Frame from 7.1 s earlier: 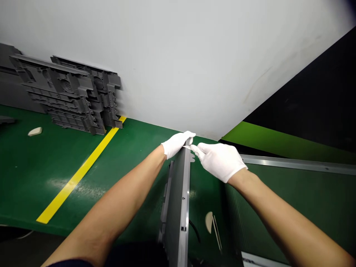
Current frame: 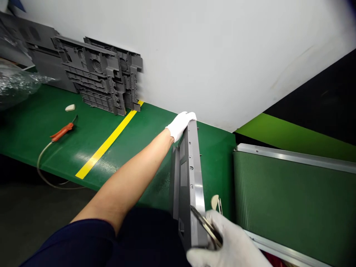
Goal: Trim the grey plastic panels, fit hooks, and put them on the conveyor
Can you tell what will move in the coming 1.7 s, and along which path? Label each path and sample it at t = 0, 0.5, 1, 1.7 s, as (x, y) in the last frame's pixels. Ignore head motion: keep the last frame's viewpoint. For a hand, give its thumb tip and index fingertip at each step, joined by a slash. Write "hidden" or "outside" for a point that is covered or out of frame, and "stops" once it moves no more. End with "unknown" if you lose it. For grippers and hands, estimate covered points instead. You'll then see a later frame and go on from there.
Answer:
grey plastic panel with round vents: (188, 185) (185, 182) (185, 172) (186, 172)
slim utility knife: (206, 226) (211, 159) (189, 121) (190, 124)
left hand: (198, 117)/(191, 120) (192, 112)/(191, 115) (186, 103)/(183, 117) (190, 106)/(185, 118)
right hand: (189, 246)/(205, 242) (211, 158)/(216, 177) (189, 118)/(201, 129) (190, 124)/(205, 132)

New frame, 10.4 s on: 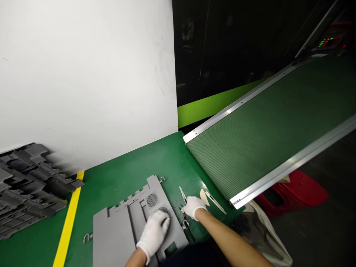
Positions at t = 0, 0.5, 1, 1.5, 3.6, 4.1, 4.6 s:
grey plastic panel with round vents: (132, 230) (137, 229) (144, 230) (152, 227) (148, 228) (150, 222) (150, 222)
slim utility knife: (184, 196) (190, 189) stops
red-handled cutting pliers: (188, 230) (188, 225) (201, 242) (196, 235) (191, 230) (191, 233) hidden
left hand: (168, 219)/(170, 220) (187, 220)/(179, 219) (189, 218)/(181, 223) (190, 217)/(181, 222) (192, 221)/(186, 222) (194, 209)/(188, 211) (237, 230)/(233, 226)
right hand: (186, 208)/(189, 205) (191, 230)/(193, 212) (205, 252)/(203, 250) (191, 238)/(194, 243) (189, 233)/(194, 243) (192, 234)/(198, 246) (208, 233)/(207, 241)

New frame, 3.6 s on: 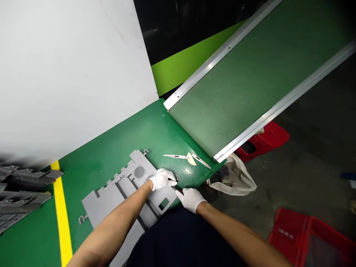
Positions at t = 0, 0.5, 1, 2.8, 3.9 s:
grey plastic panel with round vents: (128, 204) (130, 199) (130, 199) (124, 193) (123, 185)
red-handled cutting pliers: (178, 191) (178, 193) hidden hidden (177, 169)
left hand: (179, 183)/(174, 185) (180, 173)/(175, 175) (217, 181)/(214, 178) (151, 151)/(147, 156) (162, 158)/(158, 165)
right hand: (177, 192)/(183, 197) (180, 192)/(186, 199) (194, 188)/(193, 194) unknown

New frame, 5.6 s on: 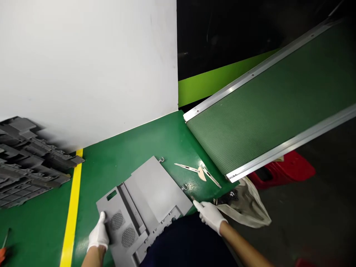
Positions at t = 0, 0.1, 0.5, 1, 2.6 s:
grey plastic panel with round vents: (144, 208) (143, 208) (144, 208) (144, 207) (144, 200)
red-handled cutting pliers: (194, 200) (190, 198) (190, 197) (188, 195) hidden
left hand: (109, 208)/(108, 212) (109, 211)/(107, 218) (111, 209)/(106, 217) (128, 190)/(124, 192) (186, 180)/(182, 184)
right hand: (194, 199)/(198, 211) (192, 199)/(197, 210) (189, 197)/(194, 207) (186, 194)/(192, 202) unknown

